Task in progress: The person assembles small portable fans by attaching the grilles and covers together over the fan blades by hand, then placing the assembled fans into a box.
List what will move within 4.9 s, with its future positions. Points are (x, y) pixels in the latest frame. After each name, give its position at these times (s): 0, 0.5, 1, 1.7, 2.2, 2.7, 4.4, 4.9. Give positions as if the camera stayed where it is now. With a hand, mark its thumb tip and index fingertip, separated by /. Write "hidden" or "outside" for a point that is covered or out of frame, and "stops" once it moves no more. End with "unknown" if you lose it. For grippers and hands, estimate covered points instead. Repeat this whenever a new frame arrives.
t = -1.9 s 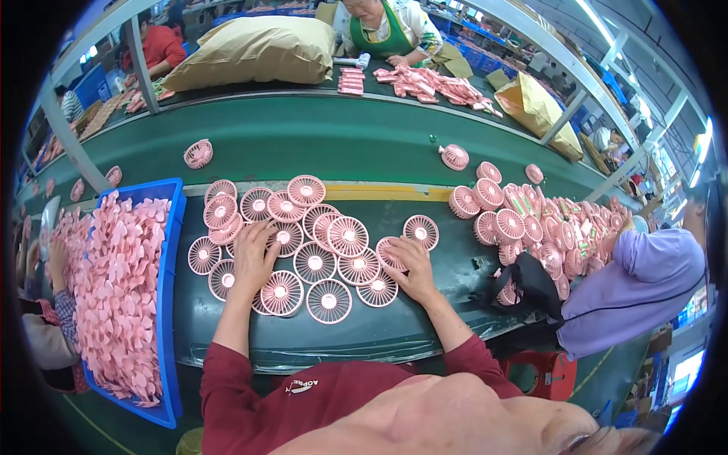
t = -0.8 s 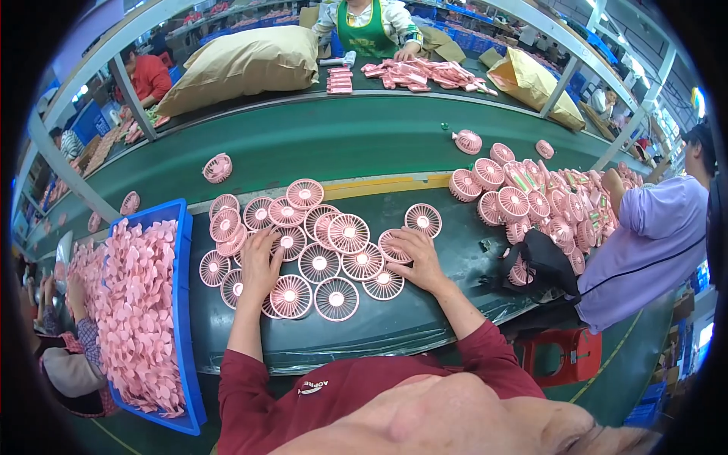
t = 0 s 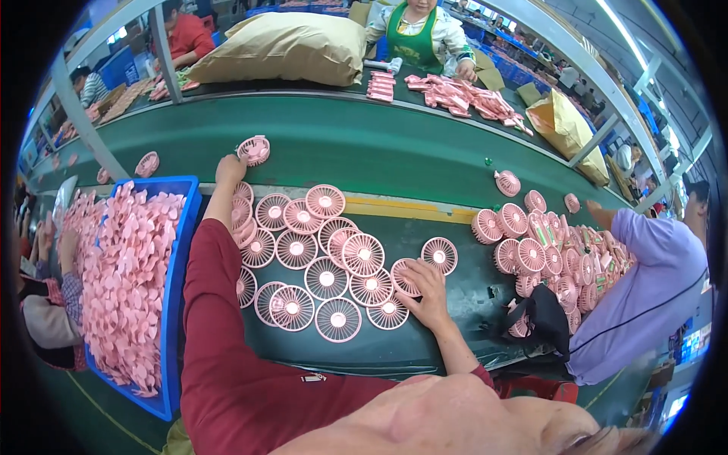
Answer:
pink fan body with blades: (254, 150) (279, 154) (335, 242) (317, 254) (344, 230) (428, 171) stops
round pink fan grille: (408, 276) (418, 272) (360, 237) (319, 257) (338, 235) (433, 174) stops
left hand: (245, 156)/(235, 161) (265, 160)/(263, 156) (296, 217)/(331, 215) (299, 261)/(301, 238) (326, 259)/(306, 231) (369, 289)/(370, 274) (376, 311)/(382, 302) (375, 310)/(382, 302)
right hand: (397, 295)/(403, 272) (414, 280)/(416, 266) (358, 233)/(367, 204) (311, 285)/(318, 229) (338, 233)/(335, 206) (424, 218)/(433, 201) (416, 239)/(421, 227) (416, 239)/(421, 228)

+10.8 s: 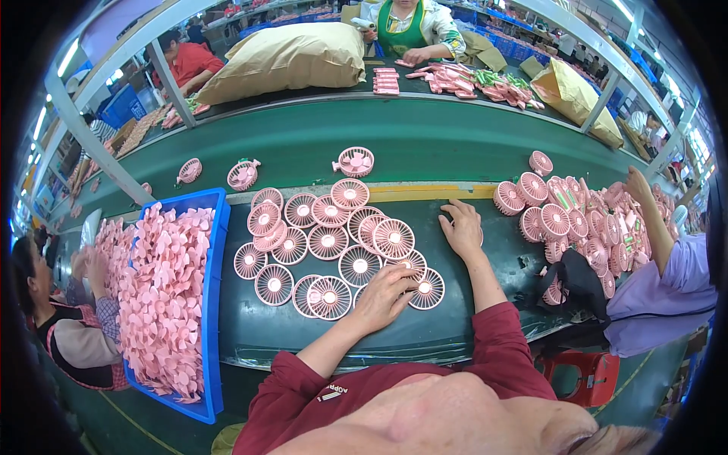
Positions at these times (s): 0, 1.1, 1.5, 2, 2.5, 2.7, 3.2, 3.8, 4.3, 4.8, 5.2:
round pink fan grille: hidden (471, 230) (452, 231) (437, 227) (428, 227) stops
left hand: (409, 295)/(416, 285) (406, 296)/(412, 285) (404, 294)/(411, 285) (397, 292)/(406, 282) (396, 286)/(404, 277) (395, 284)/(403, 276) (388, 278)/(394, 270) (378, 267)/(383, 259) (387, 269)/(390, 262) stops
right hand: (440, 220)/(443, 208) (467, 221)/(467, 201) (472, 224)/(470, 208) (421, 246)/(438, 216) (411, 236)/(425, 211) (407, 234)/(422, 209) (395, 223)/(412, 203) (390, 209)/(402, 192) (389, 216)/(402, 193) (392, 221)/(409, 197) (392, 218)/(409, 195)

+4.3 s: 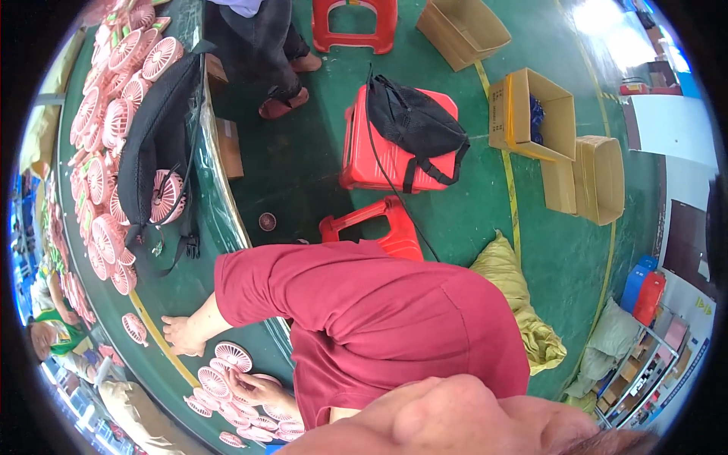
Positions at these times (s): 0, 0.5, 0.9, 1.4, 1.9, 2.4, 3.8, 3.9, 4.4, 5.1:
round pink fan grille: (187, 341) (187, 341) (187, 341) (187, 341) (187, 341) (187, 341) (187, 341) (187, 341) (192, 338) (149, 332)
left hand: (235, 375)/(229, 371) (236, 373)/(229, 369) (236, 373)/(229, 369) (232, 374)/(225, 371) (232, 374)/(223, 371) (233, 371)/(224, 367) (233, 368)/(224, 364) (233, 368)/(225, 364) (236, 364)/(228, 361) (240, 359)/(230, 363)
right hand: (199, 355)/(177, 350) (201, 352)/(176, 345) (199, 355)/(175, 347) (198, 356)/(174, 349) (201, 355)/(179, 346) (203, 352)/(180, 342) (204, 349)/(179, 339) (205, 348)/(180, 339) (206, 345)/(187, 339) (160, 341)/(140, 336)

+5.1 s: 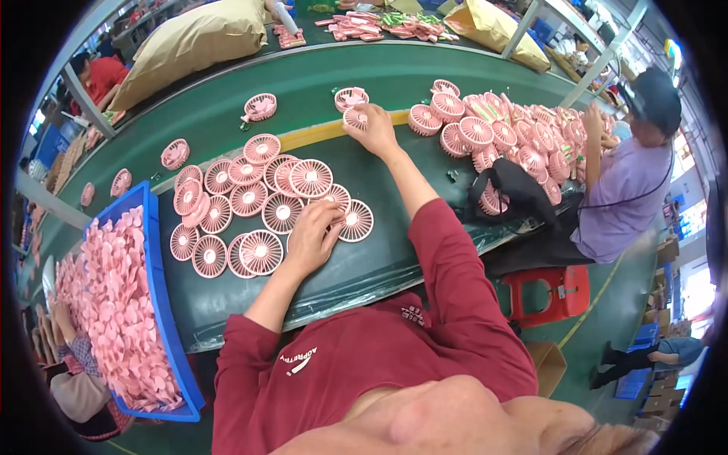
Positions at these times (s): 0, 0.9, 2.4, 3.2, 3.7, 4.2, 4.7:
round pink fan grille: (356, 121) (421, 91) (343, 99) (334, 101) (336, 137) (374, 142) (362, 143)
pink fan body with blades: (351, 99) (436, 79) (332, 107) (325, 118) (351, 189) stops
pink fan body with blades: (260, 108) (260, 108) (321, 107) (318, 141) (315, 165) (313, 181) (313, 181)
pink fan body with blades: (175, 154) (175, 154) (175, 154) (175, 154) (302, 129) (295, 135) (268, 146)
left hand: (338, 227)/(338, 216) (339, 238)/(343, 223) (285, 154)/(289, 144) (302, 93)/(303, 90) (289, 137)/(292, 130) (280, 139)/(286, 133) (268, 145)/(271, 138)
right hand: (343, 129)/(354, 107) (406, 96)/(412, 85) (330, 118)/(326, 101) (318, 114)/(321, 94) (319, 149)/(310, 142) (355, 145)/(351, 130) (344, 149)/(345, 133)

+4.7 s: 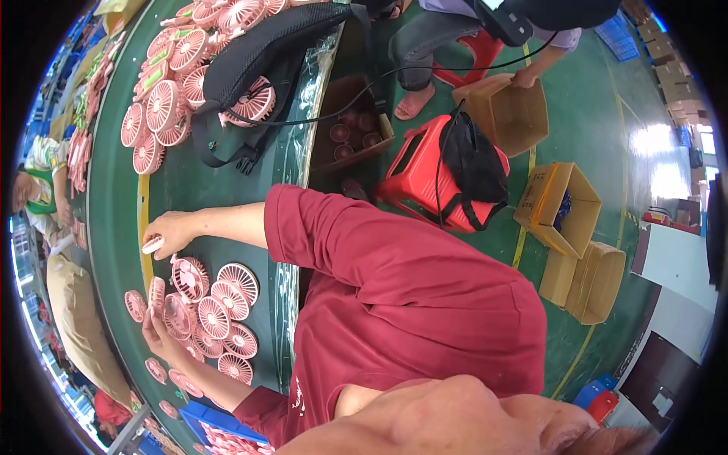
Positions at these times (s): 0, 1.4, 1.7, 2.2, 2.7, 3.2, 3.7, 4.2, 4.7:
round pink fan grille: (152, 245) (157, 246) (155, 246) (156, 248) (149, 236) (166, 214) (182, 206) (166, 214) (165, 293)
pink fan body with blades: (157, 296) (162, 321) (162, 322) (160, 321) (158, 321) (168, 304) hidden hidden hidden
pink fan body with blades: (135, 305) (135, 305) (135, 305) (135, 305) (135, 305) (135, 305) (110, 233) (112, 258) (165, 329)
left hand: (152, 318)/(147, 310) (180, 339)/(175, 334) (181, 338)/(175, 333) (182, 339)/(174, 332) (183, 341)/(173, 336) (150, 321)/(143, 315) (127, 226)/(129, 240) (109, 254)/(111, 258) (152, 301)/(150, 275)
right hand: (157, 261)/(146, 246) (161, 262)/(151, 246) (161, 263)/(150, 246) (161, 264)/(149, 248) (154, 257)/(142, 239) (171, 238)/(153, 207) (189, 228)/(166, 201) (176, 235)/(157, 209) (182, 323)/(143, 297)

